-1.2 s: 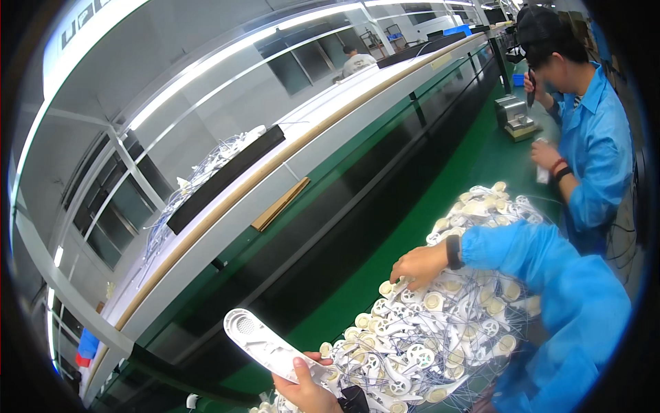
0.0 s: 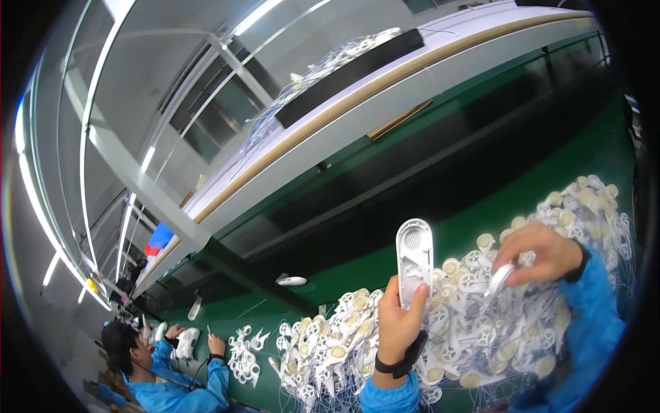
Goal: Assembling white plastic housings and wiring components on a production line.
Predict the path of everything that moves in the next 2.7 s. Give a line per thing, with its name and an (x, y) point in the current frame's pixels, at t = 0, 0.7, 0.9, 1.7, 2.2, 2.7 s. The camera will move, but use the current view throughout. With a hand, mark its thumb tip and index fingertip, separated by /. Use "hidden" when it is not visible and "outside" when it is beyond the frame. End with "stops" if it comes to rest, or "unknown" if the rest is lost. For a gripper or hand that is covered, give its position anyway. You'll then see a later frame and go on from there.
long white plastic housing shell: (415, 263) (434, 286) (437, 287) (431, 290) (440, 290) (442, 290)
round white plastic insert with wires: (500, 279) (478, 261) stops
left hand: (421, 286)/(417, 275) (439, 304)/(432, 292) (440, 306)/(433, 295) (430, 317)/(423, 290) (438, 320)/(436, 288) (444, 314)/(441, 288)
right hand: (506, 286)/(495, 269) (484, 270)/(474, 248) (482, 271)/(471, 250) (485, 264)/(476, 245) stops

